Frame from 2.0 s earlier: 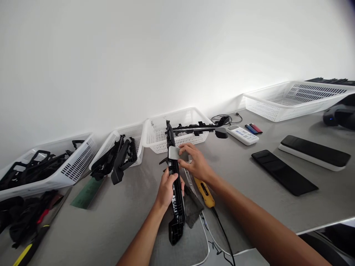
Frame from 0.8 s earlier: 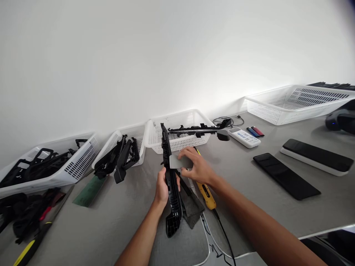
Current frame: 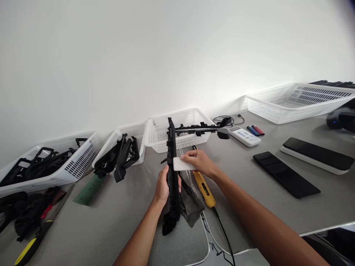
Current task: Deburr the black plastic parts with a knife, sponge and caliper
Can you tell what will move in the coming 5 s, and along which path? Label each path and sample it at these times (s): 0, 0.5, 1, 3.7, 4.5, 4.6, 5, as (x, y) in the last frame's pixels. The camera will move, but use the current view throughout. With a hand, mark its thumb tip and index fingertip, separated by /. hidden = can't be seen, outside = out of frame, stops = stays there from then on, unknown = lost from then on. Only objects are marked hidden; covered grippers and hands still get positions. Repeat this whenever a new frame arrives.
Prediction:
long black plastic part: (172, 176) (171, 174) (171, 175) (172, 158) (175, 159) (175, 159) (176, 157)
white and grey sanding sponge: (184, 164) (183, 163) (183, 164) (179, 166) (179, 169) (179, 168) (184, 156)
left hand: (169, 163)/(180, 184) (167, 162)/(177, 179) (168, 162)/(177, 178) (167, 163)/(178, 164) (167, 163)/(177, 165) (167, 163)/(177, 165) (175, 165)/(179, 165)
right hand: (179, 156)/(185, 164) (178, 156)/(184, 164) (178, 157)/(184, 165) (176, 161)/(182, 169) (176, 162)/(184, 169) (175, 161)/(184, 169) (184, 149)/(188, 159)

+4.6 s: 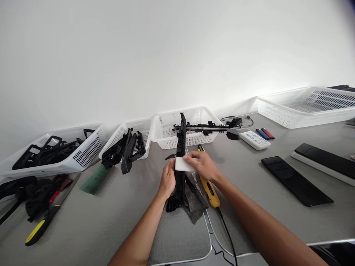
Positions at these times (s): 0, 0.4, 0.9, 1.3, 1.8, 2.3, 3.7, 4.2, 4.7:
long black plastic part: (180, 155) (182, 153) (175, 149) (177, 149) (172, 149) (174, 148) (177, 145) (181, 145) (174, 143)
white and grey sanding sponge: (185, 164) (190, 153) (185, 160) (186, 153) (181, 160) (184, 155) (189, 159) (192, 166) (188, 170)
left hand: (173, 159)/(182, 161) (181, 161)/(184, 162) (175, 158)/(175, 157) (174, 159)/(174, 154) (171, 159)/(172, 153) (172, 159)/(177, 155) (181, 164)/(182, 160) (180, 165)/(182, 158) (174, 161)/(176, 156)
right hand: (182, 157)/(189, 166) (191, 146)/(194, 156) (189, 166)/(179, 161) (187, 160)/(181, 153) (187, 166)/(175, 159) (187, 162)/(178, 153) (184, 157)/(186, 156) (188, 164)/(189, 163) (183, 168)/(184, 167)

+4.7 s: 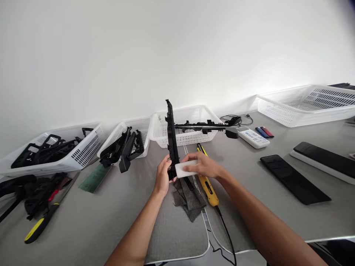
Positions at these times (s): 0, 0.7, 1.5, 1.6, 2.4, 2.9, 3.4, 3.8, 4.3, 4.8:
long black plastic part: (172, 142) (168, 141) (182, 143) (178, 142) (171, 139) (168, 140) (168, 139) (171, 139) (172, 139) (174, 139)
white and grey sanding sponge: (186, 168) (183, 159) (194, 143) (188, 153) (182, 159) (179, 166) (180, 161) (182, 159) (188, 151) (184, 167)
left hand: (172, 160)/(174, 154) (170, 158)/(173, 153) (178, 163)/(184, 158) (175, 160)/(182, 156) (167, 155)/(177, 154) (158, 156)/(173, 153) (160, 155)/(173, 154) (163, 155)/(175, 155) (163, 155)/(175, 154) (165, 156)/(178, 153)
right hand: (182, 167)/(183, 165) (179, 161)/(181, 146) (191, 143)/(198, 138) (186, 148)/(191, 148) (182, 153)/(191, 162) (177, 163)/(185, 168) (179, 159)/(186, 165) (181, 155)/(187, 162) (187, 148)/(193, 155) (179, 167)/(184, 163)

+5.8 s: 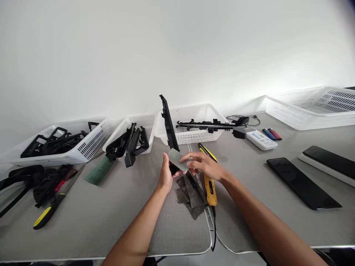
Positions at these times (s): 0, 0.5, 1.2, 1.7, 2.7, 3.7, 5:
long black plastic part: (171, 135) (165, 136) (172, 136) (172, 136) (176, 136) (186, 134) (184, 132)
white and grey sanding sponge: (179, 160) (182, 162) (186, 166) (184, 166) (192, 151) (198, 141) (198, 140)
left hand: (165, 152)/(180, 161) (162, 150)/(173, 153) (163, 151)/(178, 152) (166, 151)/(178, 152) (174, 152)/(183, 155) (190, 163)/(188, 158) (188, 162)/(185, 157)
right hand: (187, 164)/(181, 163) (187, 158)/(182, 154) (189, 158)/(186, 160) (189, 156)/(187, 156) (196, 148)/(194, 147) (204, 140)/(202, 137) (204, 138)/(205, 138)

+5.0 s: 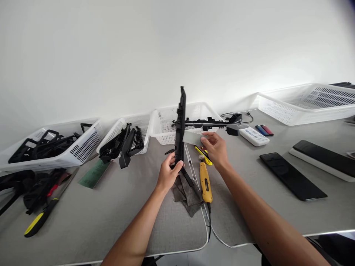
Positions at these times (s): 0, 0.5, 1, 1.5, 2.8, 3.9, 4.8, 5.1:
long black plastic part: (180, 131) (177, 129) (172, 127) (169, 133) (158, 137) (165, 133) (175, 134) (170, 133)
white and grey sanding sponge: (194, 138) (183, 150) (181, 155) (182, 158) (183, 155) (175, 163) (182, 181) (182, 177)
left hand: (184, 161)/(182, 155) (186, 163)/(181, 156) (188, 164)/(179, 153) (170, 153)/(174, 151) (173, 152)/(177, 157) (165, 151)/(174, 157) (171, 151)/(181, 161) (172, 152)/(180, 157)
right hand: (199, 137)/(200, 136) (190, 145)/(190, 144) (186, 151)/(186, 149) (183, 160)/(181, 153) (181, 158)/(183, 144) (175, 174)/(173, 159) (180, 165)/(175, 150) (177, 163)/(175, 147)

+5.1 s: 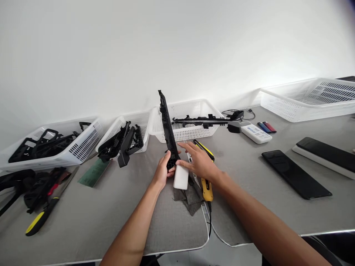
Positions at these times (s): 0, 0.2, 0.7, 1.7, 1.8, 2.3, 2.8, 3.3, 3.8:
long black plastic part: (169, 131) (168, 131) (182, 131) (201, 131) (200, 131) (177, 131) (169, 132) (172, 129) (176, 131)
white and grey sanding sponge: (181, 176) (181, 175) (194, 168) (200, 148) (199, 149) (191, 150) (191, 145) (179, 147) (184, 145)
left hand: (170, 150)/(179, 155) (172, 151)/(180, 155) (185, 160)/(185, 165) (194, 173)/(192, 177) (194, 172)/(193, 176) (181, 157)/(180, 162) (174, 152)/(173, 161) (186, 159)/(185, 156) (176, 156)/(180, 154)
right hand: (176, 162)/(174, 145) (177, 159)/(176, 147) (183, 151)/(188, 154) (203, 131)/(207, 139) (203, 132)/(206, 138) (193, 138)/(196, 142) (194, 137)/(201, 140) (182, 156)/(176, 147) (184, 152)/(180, 142)

